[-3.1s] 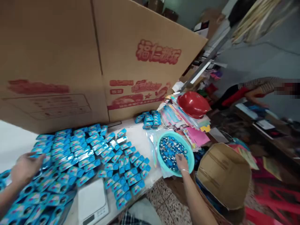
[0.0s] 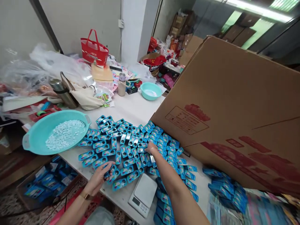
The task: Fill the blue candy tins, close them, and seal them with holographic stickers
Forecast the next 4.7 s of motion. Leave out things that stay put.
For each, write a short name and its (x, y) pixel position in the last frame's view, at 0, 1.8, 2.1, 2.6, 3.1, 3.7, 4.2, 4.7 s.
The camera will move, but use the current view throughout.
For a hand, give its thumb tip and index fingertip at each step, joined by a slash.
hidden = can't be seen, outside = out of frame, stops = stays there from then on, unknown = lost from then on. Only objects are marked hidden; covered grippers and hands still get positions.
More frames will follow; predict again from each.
handful of small blue tin lids: hidden hidden (145, 144) hidden hidden hidden hidden (148, 152)
handful of small blue tin lids: (109, 172) hidden (118, 143) hidden hidden hidden hidden hidden
right hand: (145, 146)/(147, 145) (142, 142)/(143, 142) (143, 140)/(144, 141) (140, 137)/(142, 138) (141, 137)/(143, 138) (135, 143)/(137, 142) unknown

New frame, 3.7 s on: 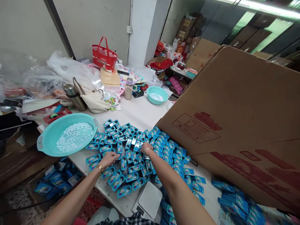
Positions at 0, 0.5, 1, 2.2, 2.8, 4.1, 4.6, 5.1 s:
handful of small blue tin lids: hidden hidden (155, 160) hidden hidden hidden (167, 195) hidden
handful of small blue tin lids: hidden hidden hidden hidden hidden (113, 170) (117, 161) (102, 178)
left hand: (121, 154)/(115, 160) (130, 145)/(126, 146) (129, 145)/(126, 146) (137, 158)/(135, 157) (138, 157)/(136, 155) (120, 159)/(119, 162) (121, 152)/(120, 156) (108, 168)/(107, 166)

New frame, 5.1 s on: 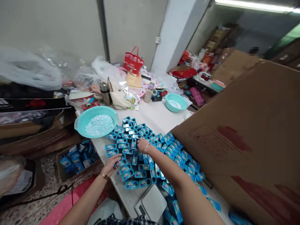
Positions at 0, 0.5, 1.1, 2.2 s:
handful of small blue tin lids: (116, 164) (109, 171) (108, 172) hidden
left hand: (122, 157)/(121, 155) (113, 161)/(113, 162) (112, 161)/(113, 162) (135, 153)/(133, 152)
right hand: (139, 149)/(137, 148) (140, 153)/(139, 152) (143, 153)/(141, 152) (153, 160)/(152, 162)

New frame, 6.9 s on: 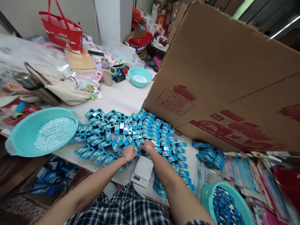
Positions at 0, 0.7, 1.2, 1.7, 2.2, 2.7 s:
handful of small blue tin lids: hidden hidden hidden hidden (132, 175) (134, 168)
left hand: (137, 154)/(135, 155) (138, 151)/(135, 153) (115, 167)/(113, 173) (129, 166)/(125, 170) (128, 164)/(133, 168) (113, 167)/(112, 164)
right hand: (139, 143)/(143, 144) (143, 140)/(145, 139) (135, 157)/(136, 153) (134, 153)/(136, 152) (129, 172)/(131, 170) (131, 164)/(132, 164)

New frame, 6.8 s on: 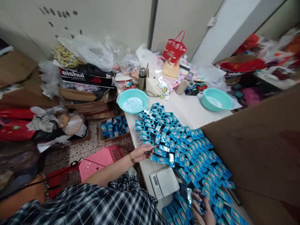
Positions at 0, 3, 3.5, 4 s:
left hand: (153, 146)/(154, 148) (135, 135)/(138, 138) (129, 137)/(135, 138) (135, 129)/(136, 132)

